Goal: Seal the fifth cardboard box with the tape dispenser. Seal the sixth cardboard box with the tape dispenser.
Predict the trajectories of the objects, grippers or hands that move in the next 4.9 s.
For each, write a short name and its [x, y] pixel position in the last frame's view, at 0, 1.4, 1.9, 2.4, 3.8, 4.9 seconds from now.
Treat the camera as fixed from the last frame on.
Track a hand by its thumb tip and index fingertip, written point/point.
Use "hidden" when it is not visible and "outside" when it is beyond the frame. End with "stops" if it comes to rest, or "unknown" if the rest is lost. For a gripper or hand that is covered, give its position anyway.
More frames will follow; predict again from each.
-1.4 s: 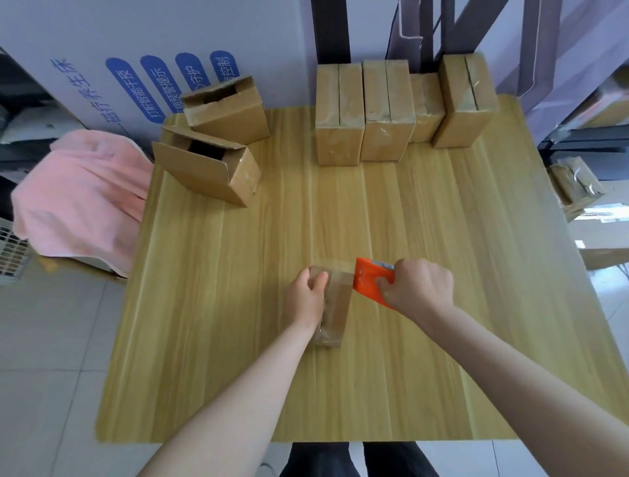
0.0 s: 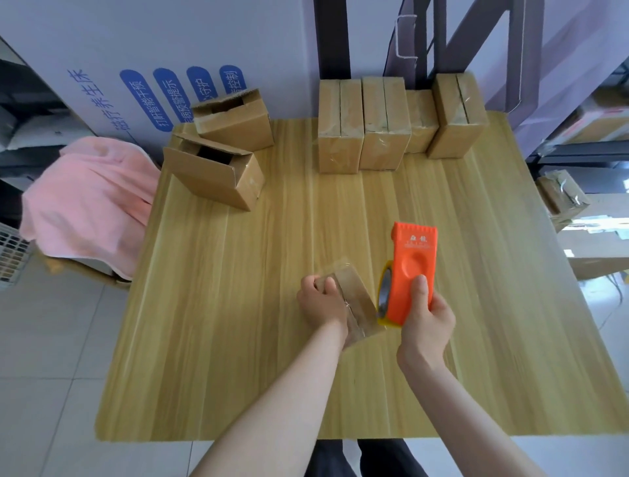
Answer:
orange tape dispenser: [409, 273] [385, 276] [412, 263] [412, 269] [399, 279] [396, 185]
small cardboard box: [352, 305] [355, 313] [338, 274] [333, 267] [302, 242] [305, 104]
left hand: [325, 281]/[324, 281] [337, 280]/[352, 279] [334, 289]/[301, 274] [334, 283]/[304, 267] [310, 261]/[290, 265] [312, 148]/[298, 159]
right hand: [423, 277]/[403, 298] [397, 274]/[384, 295] [423, 263]/[406, 282] [425, 270]/[408, 289] [412, 280]/[394, 296] [401, 184]/[393, 196]

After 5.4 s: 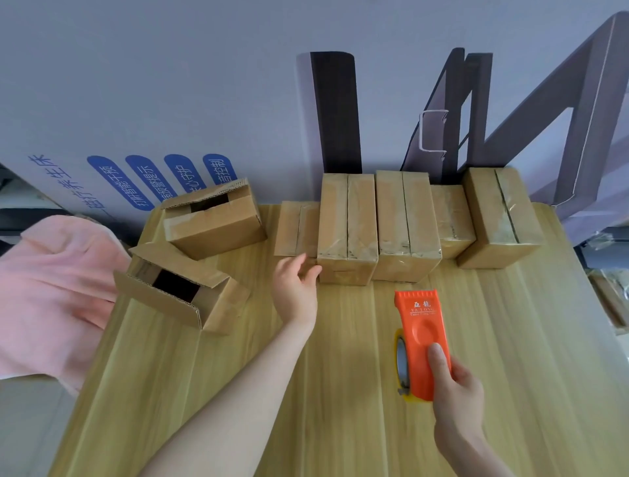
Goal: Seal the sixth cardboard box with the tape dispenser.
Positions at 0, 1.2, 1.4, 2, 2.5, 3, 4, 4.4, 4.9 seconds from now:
orange tape dispenser: [421, 344] [419, 348] [422, 348] [421, 347] [420, 355] [422, 361] [422, 348] [423, 353] [380, 365]
left hand: [316, 264]/[304, 254] [319, 261]/[318, 263] [317, 265]/[326, 263] [321, 253]/[329, 239] [322, 257]/[328, 232] [318, 260]/[310, 234] [311, 232]/[313, 241] [299, 241]/[318, 237] [190, 241]/[188, 224]
right hand: [429, 346]/[415, 357] [428, 350]/[413, 362] [430, 349]/[416, 359] [430, 349]/[416, 361] [426, 357]/[412, 368] [430, 363]/[415, 373] [432, 349]/[417, 361] [433, 354]/[418, 366] [389, 367]/[375, 387]

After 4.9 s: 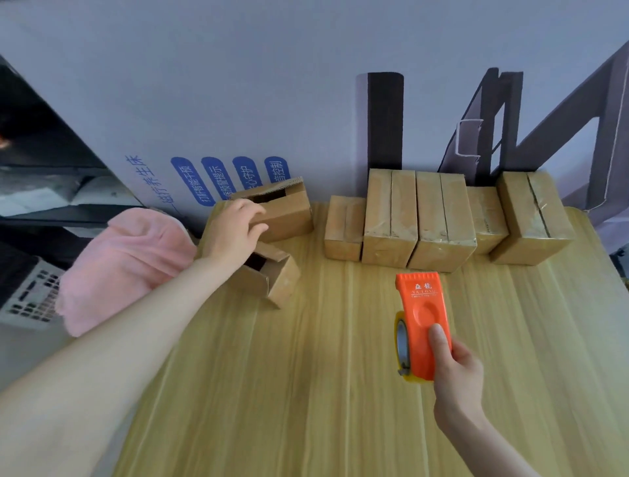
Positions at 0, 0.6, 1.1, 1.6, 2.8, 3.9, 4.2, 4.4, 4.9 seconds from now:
orange tape dispenser: [423, 326] [407, 369] [455, 422] outside outside [442, 466] [439, 460] [439, 455] [437, 450]
medium oblong cardboard box: [260, 272] [255, 270] [342, 372] [359, 386] [365, 417] stops
left hand: [264, 221]/[262, 208] [267, 276]/[266, 258] [372, 394]/[364, 373] [363, 378]/[370, 341] [359, 394]/[358, 403] [291, 414]/[288, 421] [293, 408]/[291, 412] [300, 405]/[297, 403] [290, 395]/[295, 388]
right hand: [430, 327]/[417, 344] [416, 370]/[400, 385] [469, 428]/[446, 441] outside outside [445, 457]/[461, 465] [445, 448]/[462, 463] [444, 442]/[462, 453] [443, 434]/[462, 451]

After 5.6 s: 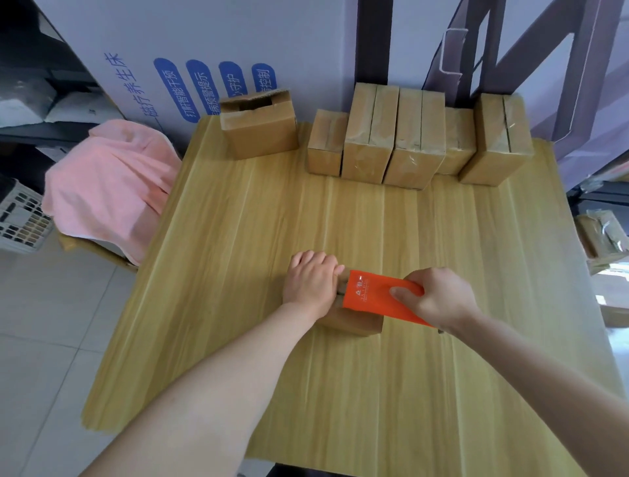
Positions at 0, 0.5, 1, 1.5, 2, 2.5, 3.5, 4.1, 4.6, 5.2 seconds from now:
orange tape dispenser: [389, 297] [442, 318] [430, 317] [436, 315] [443, 293] [446, 275] [472, 291] [468, 319] [459, 328] [477, 336]
medium oblong cardboard box: [340, 303] [337, 300] [338, 300] [338, 298] [341, 299] [329, 314] [322, 319] stops
left hand: [335, 262]/[331, 272] [335, 264]/[329, 273] [335, 263]/[329, 274] [336, 263]/[330, 274] [351, 282]/[335, 274] [313, 292]/[300, 281] [423, 199]/[428, 221] [403, 232]/[412, 230] [385, 223]/[385, 226] [313, 237]/[315, 231]
right hand: [394, 285]/[408, 300] [446, 308]/[455, 321] [439, 307]/[443, 315] [424, 292]/[441, 299] [451, 274]/[463, 297] [468, 280]/[449, 281] [498, 295]/[478, 294] [514, 336]/[468, 314] [502, 346]/[466, 325] [493, 332]/[496, 343]

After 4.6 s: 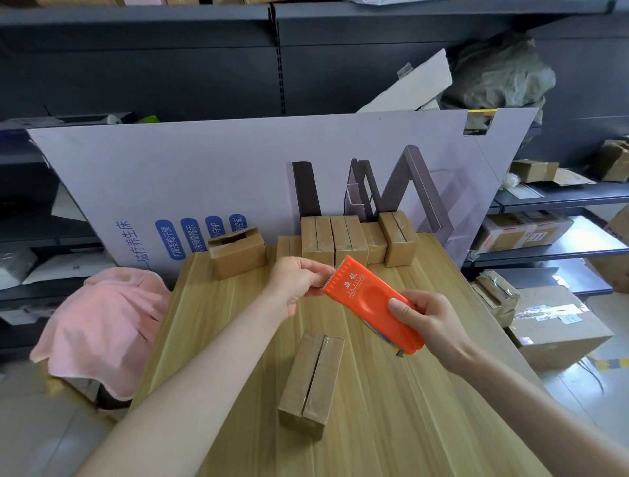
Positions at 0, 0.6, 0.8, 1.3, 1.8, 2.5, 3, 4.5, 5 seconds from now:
orange tape dispenser: [374, 305] [405, 337] [398, 346] [387, 346] [373, 348] [346, 346] [368, 319] [359, 337] [359, 336]
medium oblong cardboard box: [312, 383] [312, 383] [312, 383] [312, 383] [309, 382] [317, 380] [336, 374] stops
left hand: [332, 273]/[332, 273] [295, 305]/[296, 301] [299, 316]/[298, 317] [299, 323]/[297, 323] [295, 329]/[273, 329] [304, 336]/[292, 335] [303, 344]/[298, 348] [323, 350]/[331, 335] [323, 348]/[317, 311]
right hand: [388, 302]/[379, 307] [411, 330]/[416, 337] [399, 337]/[407, 343] [388, 337]/[396, 343] [374, 338]/[385, 347] [351, 339]/[353, 346] [374, 314]/[379, 340] [368, 333]/[369, 358] [368, 333]/[371, 358]

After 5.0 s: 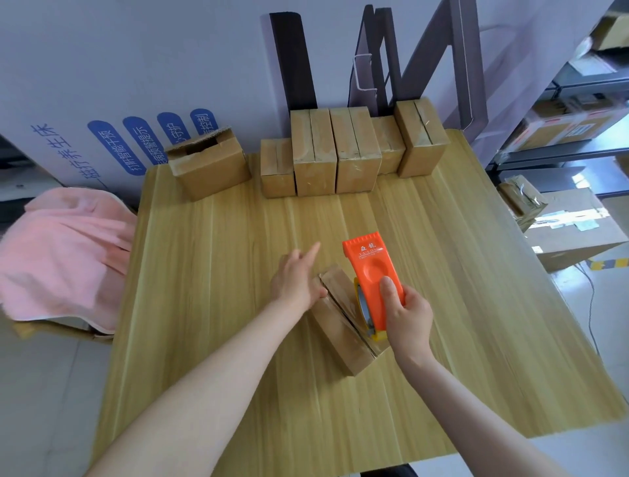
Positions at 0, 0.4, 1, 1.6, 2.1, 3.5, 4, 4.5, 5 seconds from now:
orange tape dispenser: [374, 282] [373, 284] [403, 260] [412, 231] [391, 180] [398, 294] [370, 296] [356, 292] [352, 299]
medium oblong cardboard box: [343, 321] [341, 322] [356, 332] [304, 345] [304, 345] [304, 345] [310, 337] stops
left hand: [326, 288]/[317, 244] [312, 284]/[302, 280] [362, 321]/[363, 283] [331, 211]/[336, 217] [329, 122]/[331, 130] [275, 277]/[271, 279] [283, 285]/[261, 291] [300, 297]/[287, 292] [297, 298]/[280, 291]
right hand: [386, 278]/[390, 310] [386, 279]/[390, 310] [424, 252]/[413, 283] [441, 230]/[417, 236] [427, 181]/[401, 178] [400, 283]/[413, 290] [376, 287]/[395, 295] [364, 283]/[381, 294] [358, 295]/[362, 296]

